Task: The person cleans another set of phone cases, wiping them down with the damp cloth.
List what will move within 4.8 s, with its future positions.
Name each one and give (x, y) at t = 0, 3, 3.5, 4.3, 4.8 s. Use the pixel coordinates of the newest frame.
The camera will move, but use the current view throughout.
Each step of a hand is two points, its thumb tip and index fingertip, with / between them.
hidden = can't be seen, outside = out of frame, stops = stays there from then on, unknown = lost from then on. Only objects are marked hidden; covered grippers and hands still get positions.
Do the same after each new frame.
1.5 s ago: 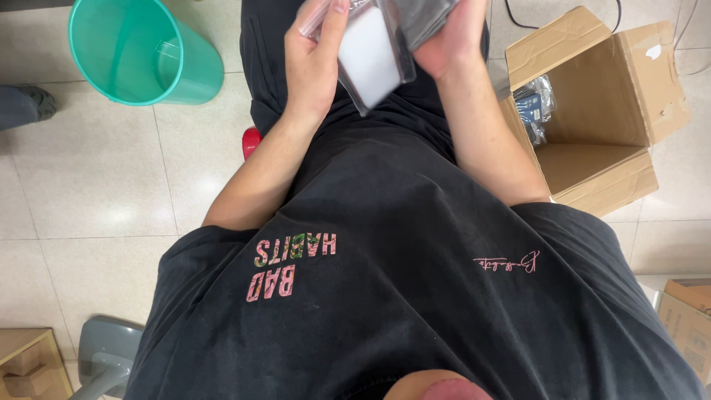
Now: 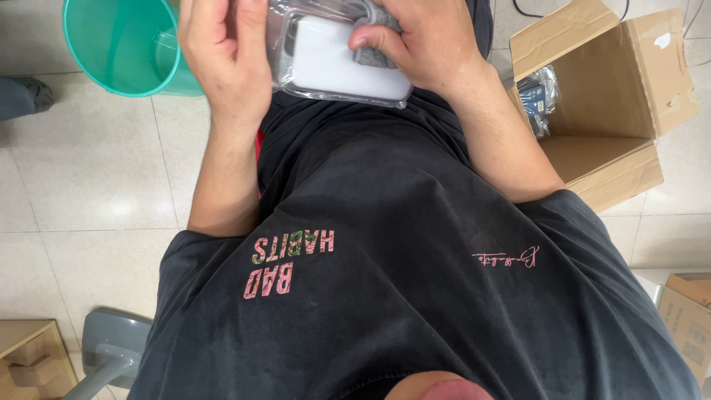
phone cases in clear plastic sleeves: (337, 56) (341, 38) (358, 59) (353, 35) outside
gray cleaning cloth: (375, 33) hidden hidden outside outside
left hand: outside/(250, 21) (251, 11)/outside (382, 7)/(354, 16) outside outside
right hand: (351, 39)/(378, 17) outside/(418, 15) unknown

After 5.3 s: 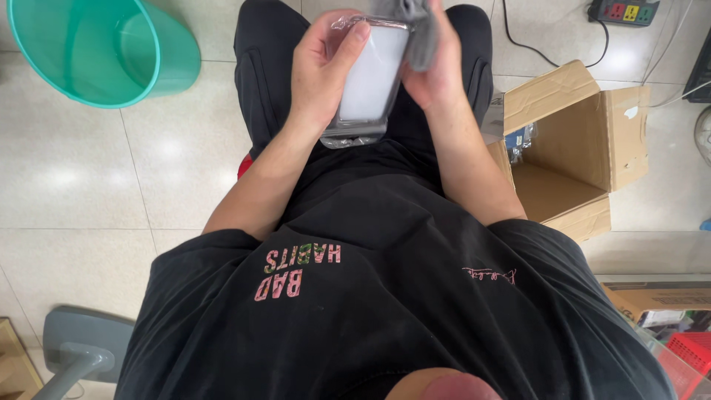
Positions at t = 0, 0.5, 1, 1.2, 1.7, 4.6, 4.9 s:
phone cases in clear plastic sleeves: (367, 78) (371, 73) (356, 80) (360, 88) (349, 77) (358, 56) (368, 82)
gray cleaning cloth: (418, 28) (390, 31) (423, 27) (445, 29) (410, 30) (348, 41) hidden
left hand: (363, 34)/(363, 26) (372, 35)/(363, 21) (361, 32)/(350, 27) (367, 52)/(359, 54) (346, 25)/(368, 46) (303, 24)/(362, 38) (320, 26)/(380, 30)
right hand: outside/(410, 7) (420, 18)/(391, 15) outside outside (413, 42)/(414, 8) (339, 109)/(326, 64) (362, 19)/(362, 29)

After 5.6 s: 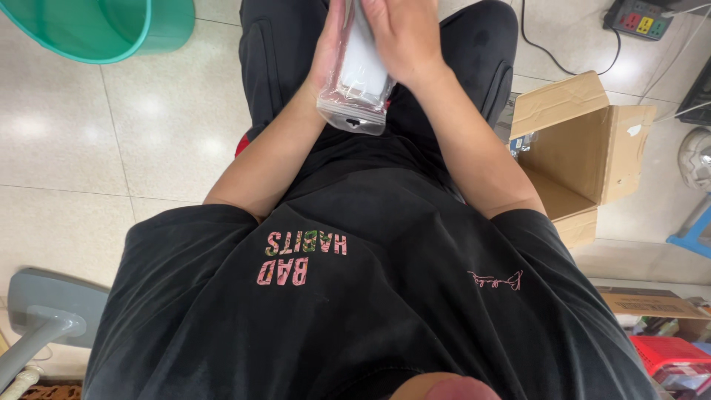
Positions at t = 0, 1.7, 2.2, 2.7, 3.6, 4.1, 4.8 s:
phone cases in clear plastic sleeves: (361, 61) (358, 17) (360, 18) (382, 27) (370, 23) (384, 24) (426, 43)
left hand: outside/(389, 10) outside outside (375, 1)/outside (363, 0)/outside (379, 9)/outside (416, 16)/(436, 2)

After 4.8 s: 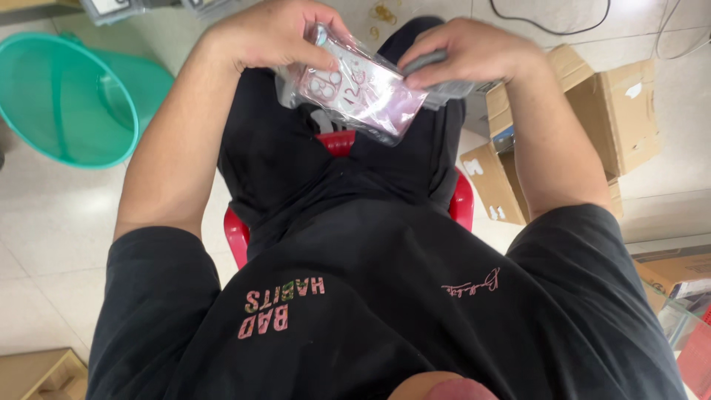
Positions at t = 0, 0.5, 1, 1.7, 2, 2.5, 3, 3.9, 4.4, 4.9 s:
phone cases in clear plastic sleeves: (358, 89) (390, 11) outside outside outside outside outside outside outside outside
gray cleaning cloth: (442, 78) (454, 42) outside outside outside (256, 64) (240, 55) (248, 55) (237, 50) (229, 48)
left hand: (336, 72)/(354, 50) outside (267, 50)/(263, 53) (260, 47)/(261, 55) (264, 47)/(260, 48) (264, 58)/(255, 41) (241, 48)/(231, 35) (251, 49)/(239, 37) (242, 45)/(231, 34) (233, 39)/(222, 29)
right hand: (411, 85)/(398, 71) (439, 36)/(432, 22) outside outside outside outside outside outside outside outside

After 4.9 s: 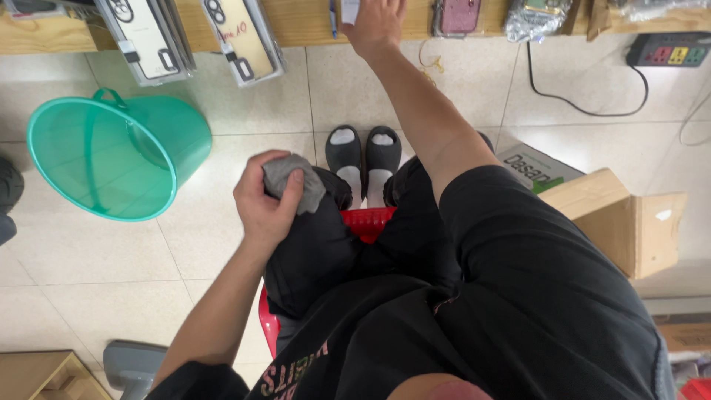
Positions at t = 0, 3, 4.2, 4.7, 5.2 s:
gray cleaning cloth: (294, 181) hidden (458, 219) stops

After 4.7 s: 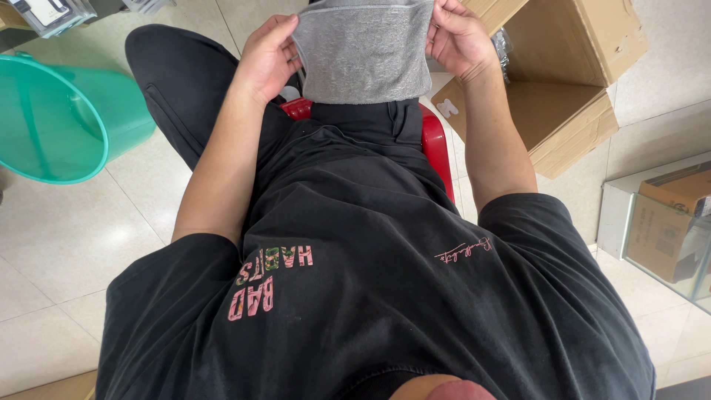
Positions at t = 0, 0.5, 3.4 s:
gray cleaning cloth: (364, 51) (361, 52) (329, 50)
left hand: (300, 21)/(297, 29) (292, 14)/(292, 24) (245, 65)/(229, 62)
right hand: (431, 7)/(427, 8) (424, 15)/(418, 20) unknown

